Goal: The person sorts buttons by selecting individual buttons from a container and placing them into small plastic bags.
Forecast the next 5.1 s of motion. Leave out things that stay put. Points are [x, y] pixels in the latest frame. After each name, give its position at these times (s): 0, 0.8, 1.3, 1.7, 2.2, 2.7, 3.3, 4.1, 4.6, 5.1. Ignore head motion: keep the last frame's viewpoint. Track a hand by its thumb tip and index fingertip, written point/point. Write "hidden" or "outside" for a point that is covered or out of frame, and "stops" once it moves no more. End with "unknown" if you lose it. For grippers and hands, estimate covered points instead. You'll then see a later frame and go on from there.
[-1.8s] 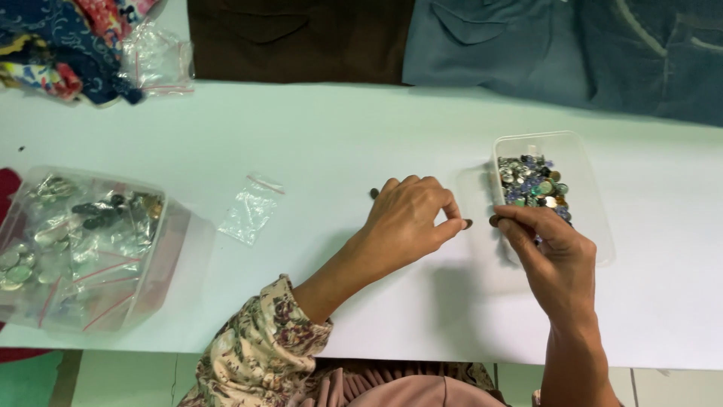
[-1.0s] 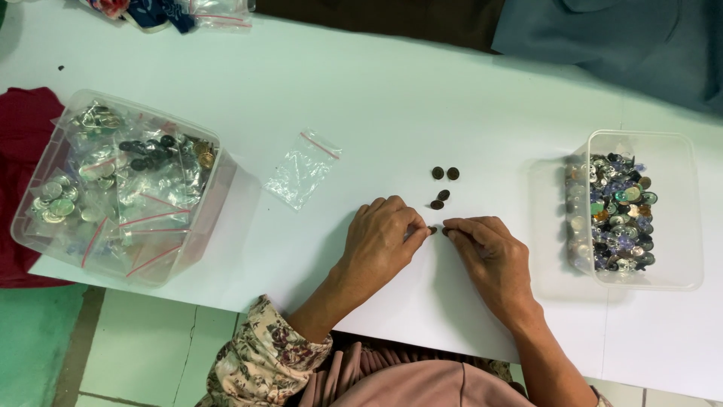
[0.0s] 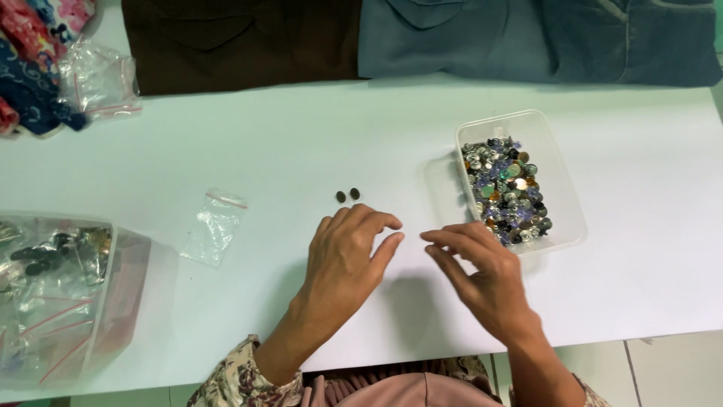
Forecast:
left hand: [398, 238]/[394, 226] [496, 232]/[502, 231] [485, 228]/[491, 223] [474, 221]/[484, 221] [479, 211]/[486, 220] [487, 227]/[480, 224] [336, 287]/[333, 282] [341, 281]/[334, 278] [348, 283]/[347, 272] [487, 216]/[485, 214]
right hand: [429, 253]/[424, 236] [542, 219]/[536, 214] [524, 233]/[530, 218] [532, 224]/[535, 224] [529, 218]/[529, 227] [526, 209]/[527, 201] [374, 274]/[372, 265] [366, 275]/[365, 266] [376, 279]/[372, 265] [541, 196]/[541, 183]

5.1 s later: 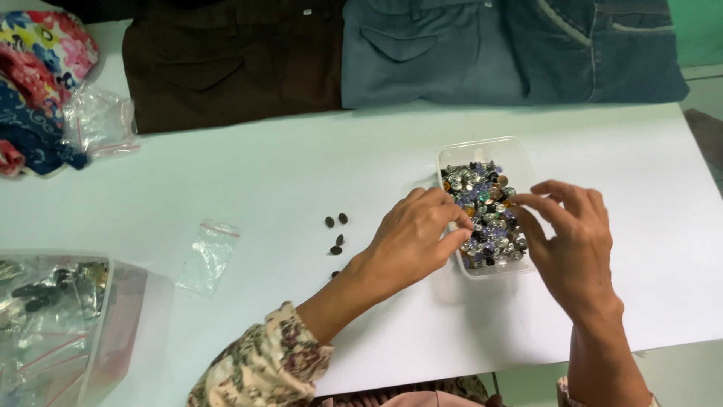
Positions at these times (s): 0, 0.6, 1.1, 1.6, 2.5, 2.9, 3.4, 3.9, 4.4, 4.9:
small clear zip bag: [209, 257] [209, 257] [209, 257] [209, 257] [209, 257] [209, 257] [216, 251] [223, 246] [278, 204] [312, 206]
dark brown button: hidden hidden hidden hidden [322, 202] [319, 201] [309, 202] [298, 203] stops
left hand: [465, 231]/[465, 230] [475, 197]/[475, 188] [467, 203]/[470, 198] [471, 204]/[470, 198] [325, 204]/[324, 199] [325, 204]/[321, 193] [227, 225]/[219, 211] [211, 239]/[198, 230] [271, 212]/[267, 210] [316, 206]/[306, 207]
right hand: [516, 210]/[515, 198] [510, 191]/[506, 182] [508, 213]/[503, 206] [513, 204]/[512, 200] [352, 197]/[353, 194] [353, 197]/[353, 194] [285, 210]/[283, 203] [235, 230]/[232, 223] [294, 206]/[289, 187] [318, 218]/[316, 207]

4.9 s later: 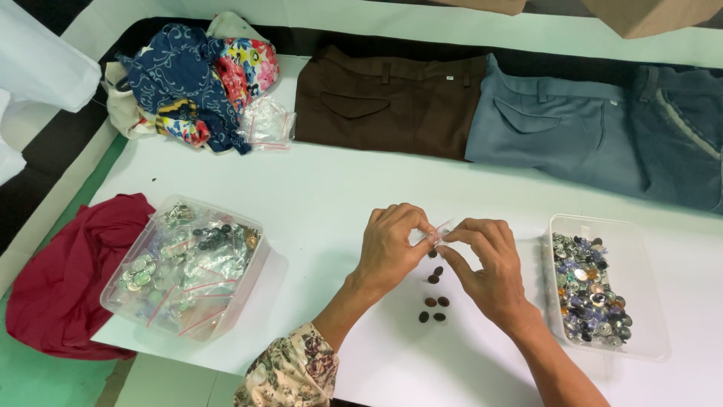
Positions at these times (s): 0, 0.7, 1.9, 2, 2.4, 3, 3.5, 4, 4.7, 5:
small clear zip bag: [436, 236] [424, 241] [410, 233] [409, 233] [409, 231] [406, 232] [407, 232] [409, 232] [413, 236] [415, 240]
left hand: [436, 237]/[429, 235] [439, 271]/[437, 220] [420, 251]/[417, 216] [419, 250]/[415, 216] [418, 249]/[415, 216] [422, 251]/[419, 216] [421, 250]/[417, 215] [422, 251]/[418, 217] [423, 254]/[421, 220] [428, 259]/[426, 225]
right hand: [441, 247]/[446, 237] [438, 259]/[431, 256] [448, 236]/[451, 224] [439, 236]/[445, 226] [427, 240]/[423, 228] [429, 229]/[427, 219] [447, 233]/[447, 223] [429, 261]/[434, 249] [450, 242]/[448, 235] [445, 244]/[442, 233]

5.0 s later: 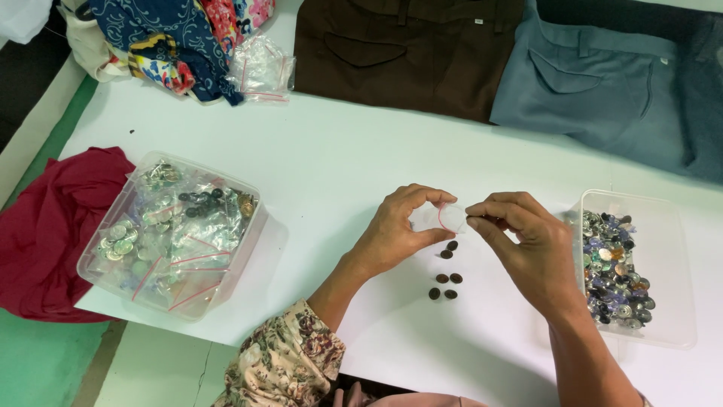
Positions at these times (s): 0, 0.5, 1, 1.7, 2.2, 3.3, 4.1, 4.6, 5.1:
small clear zip bag: [441, 217] [440, 215] [439, 215] [441, 218] [441, 221] [441, 218] [449, 230] [441, 223] [441, 223]
dark brown button: [452, 245] [452, 245] [451, 250] [479, 230] hidden hidden hidden hidden hidden
dark brown button: [455, 278] [455, 278] [455, 278] [455, 278] [455, 278] [455, 287] [473, 232] hidden hidden
left hand: [453, 239]/[453, 201] [450, 235]/[452, 202] [450, 235]/[449, 198] [449, 235]/[452, 202] [452, 239]/[454, 207] [449, 235]/[450, 202] [458, 250]/[463, 215] [450, 241]/[452, 209] [450, 242]/[452, 210]
right hand: [474, 223]/[472, 211] [483, 225]/[479, 215] [449, 264]/[445, 250] [476, 240]/[472, 232] [468, 227]/[468, 213] [455, 299]/[450, 286] [475, 238]/[475, 224] [481, 265]/[483, 249] [430, 311]/[429, 277]

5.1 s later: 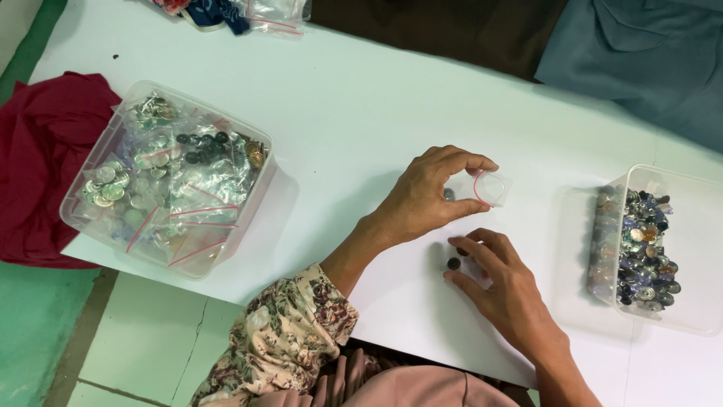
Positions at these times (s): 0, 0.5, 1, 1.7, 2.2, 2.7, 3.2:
small clear zip bag: [477, 188] [477, 190] [483, 199] [502, 218] [502, 216] [522, 200] [532, 203]
dark brown button: [462, 250] [466, 259] [518, 205] hidden hidden hidden hidden
left hand: [485, 209]/[493, 174] [485, 212]/[495, 176] [490, 221]/[502, 185] [500, 228]/[518, 185] [504, 218]/[508, 172] [503, 227]/[505, 197] [510, 237]/[508, 216]
right hand: [450, 279]/[451, 244] [469, 269]/[461, 258] [518, 212]/[516, 199] [510, 225]/[512, 189] [494, 232]/[501, 197] [528, 204]/[530, 212] [528, 208]/[523, 219]

